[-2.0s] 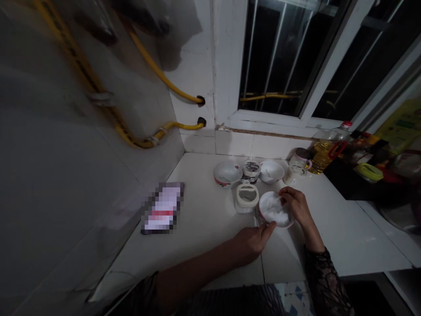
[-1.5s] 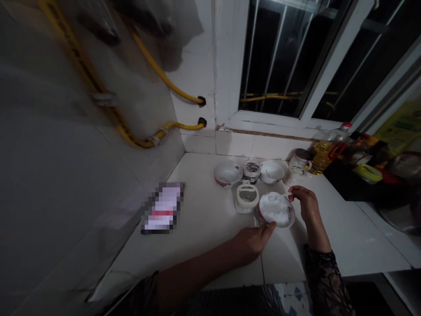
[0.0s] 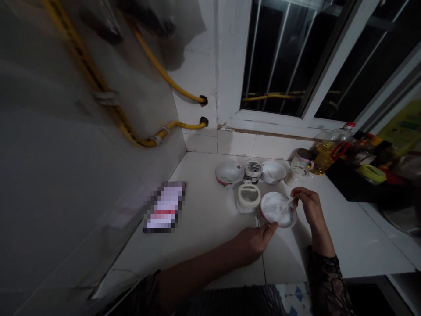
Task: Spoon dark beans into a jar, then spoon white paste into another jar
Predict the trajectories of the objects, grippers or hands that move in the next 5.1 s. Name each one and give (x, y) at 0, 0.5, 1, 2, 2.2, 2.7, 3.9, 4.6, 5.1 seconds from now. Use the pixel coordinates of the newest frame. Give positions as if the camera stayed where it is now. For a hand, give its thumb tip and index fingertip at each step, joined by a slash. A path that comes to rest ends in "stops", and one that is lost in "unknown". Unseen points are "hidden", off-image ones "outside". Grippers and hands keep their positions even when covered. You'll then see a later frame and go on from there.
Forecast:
small white plastic spoon: (287, 203) (289, 201) (262, 190) (279, 204) (283, 202) (274, 193) (278, 204) (281, 201) (283, 201)
right hand: (295, 195)/(292, 197) (296, 193)/(293, 195) (277, 194)/(271, 194) (284, 198)/(281, 200) (290, 195)/(286, 197) (286, 188)/(284, 190) (281, 198)/(278, 200) (288, 195)/(284, 197) (291, 195)/(288, 196)

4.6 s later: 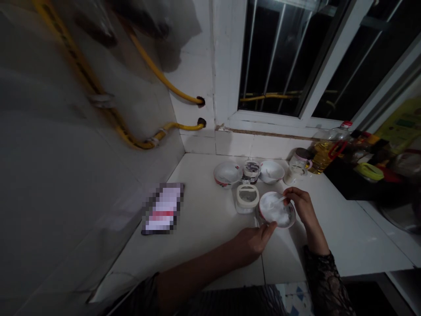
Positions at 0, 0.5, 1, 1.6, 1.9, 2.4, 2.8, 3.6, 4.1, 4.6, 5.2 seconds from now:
small white plastic spoon: (280, 201) (281, 200) (281, 194) (268, 195) (280, 200) (278, 201) (282, 200) (282, 198) (266, 190) (286, 198) (279, 206)
right hand: (286, 195)/(283, 196) (289, 194)/(286, 195) (287, 188)/(286, 188) (284, 192)/(279, 194) (283, 193)/(280, 197) (284, 195)/(281, 196) (291, 193)/(287, 195) (291, 192)/(289, 193) (280, 189)/(277, 189) (296, 191)/(292, 193) (282, 200)/(279, 202)

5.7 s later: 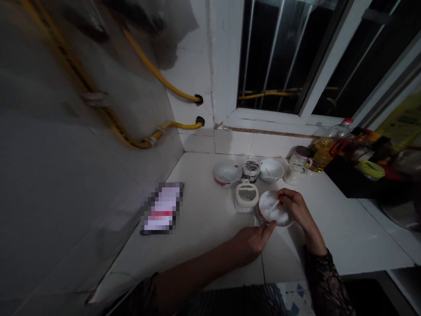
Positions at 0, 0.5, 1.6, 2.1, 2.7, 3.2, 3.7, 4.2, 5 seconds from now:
small white plastic spoon: (275, 205) (281, 199) hidden (281, 201) (283, 197) (255, 195) (278, 201) (279, 201) (282, 195)
right hand: (280, 198)/(277, 200) (289, 193)/(286, 193) unknown

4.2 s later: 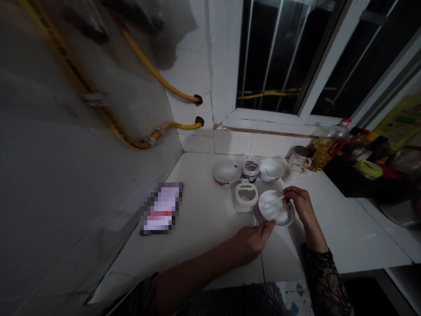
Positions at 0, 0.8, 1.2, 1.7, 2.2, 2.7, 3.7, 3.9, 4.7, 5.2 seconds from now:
small white plastic spoon: (278, 200) (281, 195) (256, 192) (283, 196) (273, 198) (273, 202) (273, 203) (276, 202) (277, 194) (259, 193)
right hand: (286, 194)/(283, 195) (290, 189)/(287, 191) (269, 192)/(265, 195) (288, 189)/(284, 191) (280, 195)/(274, 198) (280, 197)/(275, 202) (278, 199)/(274, 201) (282, 197)/(279, 198) (286, 188)/(284, 188) (274, 196)/(268, 197)

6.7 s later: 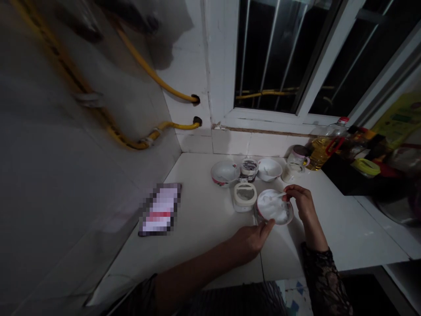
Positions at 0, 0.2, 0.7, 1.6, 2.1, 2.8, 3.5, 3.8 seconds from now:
small white plastic spoon: (278, 197) (279, 193) (253, 196) (271, 203) (276, 199) (274, 201) (278, 197) (276, 194)
right hand: (288, 192)/(285, 192) (288, 189)/(286, 189) (268, 196)/(263, 198) (275, 197)/(271, 199) (283, 193)/(280, 194) (279, 195)/(276, 196) (286, 192)/(283, 193) (285, 187)/(283, 187)

